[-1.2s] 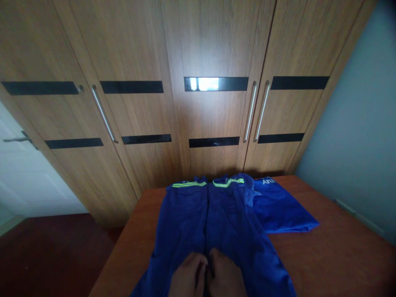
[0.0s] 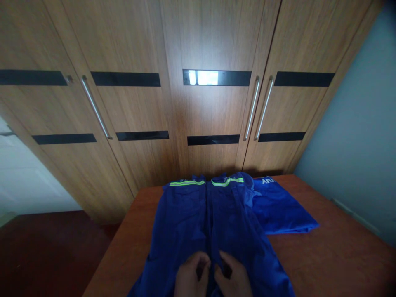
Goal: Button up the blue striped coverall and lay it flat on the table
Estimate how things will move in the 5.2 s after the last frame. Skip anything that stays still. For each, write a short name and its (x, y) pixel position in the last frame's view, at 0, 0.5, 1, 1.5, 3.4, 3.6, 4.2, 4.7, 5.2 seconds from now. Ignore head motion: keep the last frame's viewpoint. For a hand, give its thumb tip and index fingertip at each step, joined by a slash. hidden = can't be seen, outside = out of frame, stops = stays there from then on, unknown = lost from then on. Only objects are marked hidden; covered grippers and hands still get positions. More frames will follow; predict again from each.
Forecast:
blue coverall with reflective stripes: (207, 235) (207, 234) (207, 232) (208, 233) (204, 227) (206, 226) (210, 223) (209, 222) (206, 224)
right hand: (217, 266)/(210, 258) (218, 264)/(214, 265) (216, 261)/(215, 265) (214, 266)/(210, 261) (212, 235)/(212, 229) (220, 238)/(214, 231) (219, 230)/(215, 229) (215, 230)/(212, 226) (208, 239)/(206, 224)

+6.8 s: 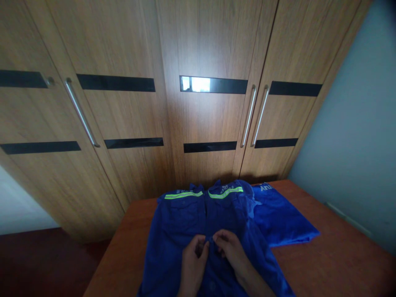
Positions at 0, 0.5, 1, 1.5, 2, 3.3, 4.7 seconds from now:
left hand: (208, 241)/(209, 244) (205, 247)/(210, 248) (207, 219)/(207, 220) (203, 214)/(203, 215) (208, 215)/(208, 215) (207, 220)/(210, 220) (206, 220)/(206, 219)
right hand: (214, 236)/(213, 242) (213, 226)/(212, 227) (216, 221)/(212, 217) (216, 219)/(214, 218) (216, 216)/(215, 216) (213, 226)/(210, 218) (210, 221)/(207, 220)

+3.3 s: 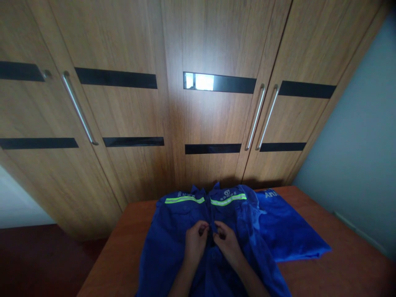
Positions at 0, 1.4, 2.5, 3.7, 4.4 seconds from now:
blue coverall with reflective stripes: (209, 247) (209, 248) (207, 247) (207, 238) (207, 237)
left hand: (207, 228)/(211, 228) (207, 227)/(207, 226) (200, 223)/(204, 224) (203, 200)/(204, 200) (203, 205)/(206, 205)
right hand: (214, 234)/(211, 225) (211, 229)/(208, 227) (210, 210)/(211, 210) (211, 200)/(209, 199) (209, 204)/(207, 201)

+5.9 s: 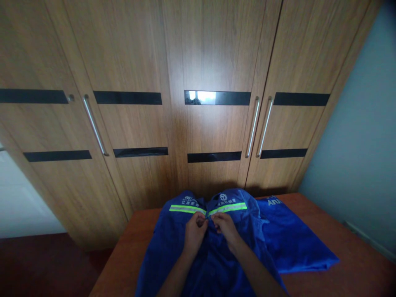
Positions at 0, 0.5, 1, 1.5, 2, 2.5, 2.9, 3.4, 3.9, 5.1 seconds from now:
blue coverall with reflective stripes: (209, 252) (210, 252) (209, 248) (210, 243) (210, 245) (204, 253) (205, 261) (205, 259) (204, 260) (208, 250)
left hand: (207, 221)/(206, 222) (205, 226)/(207, 231) (203, 217)/(206, 216) (206, 193)/(205, 193) (205, 199)/(204, 195) (168, 242)/(170, 225) (178, 237)/(174, 227) (170, 223)/(172, 218) (172, 234)/(174, 228) (165, 175)/(170, 165)
right hand: (213, 217)/(211, 223) (210, 200)/(209, 201) (210, 199)/(213, 196) (225, 195)/(222, 186) (233, 224)/(233, 215) (237, 227)/(233, 225) (239, 225)/(236, 221) (238, 216)/(234, 218) (229, 224)/(230, 217) (243, 170)/(238, 166)

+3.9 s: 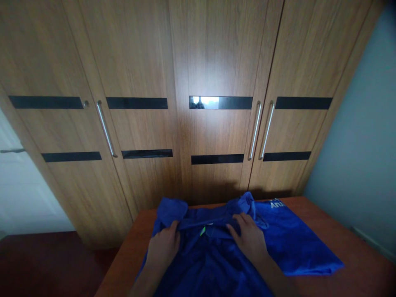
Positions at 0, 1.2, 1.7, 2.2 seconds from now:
blue coverall with reflective stripes: (207, 258) (211, 246) (210, 238) (206, 253)
left hand: (176, 231)/(178, 226) (171, 174)/(175, 166) (187, 176)/(186, 168) (156, 214)/(152, 213)
right hand: (231, 224)/(232, 217) (244, 171)/(240, 167) (223, 172)/(220, 166) (253, 209)/(253, 214)

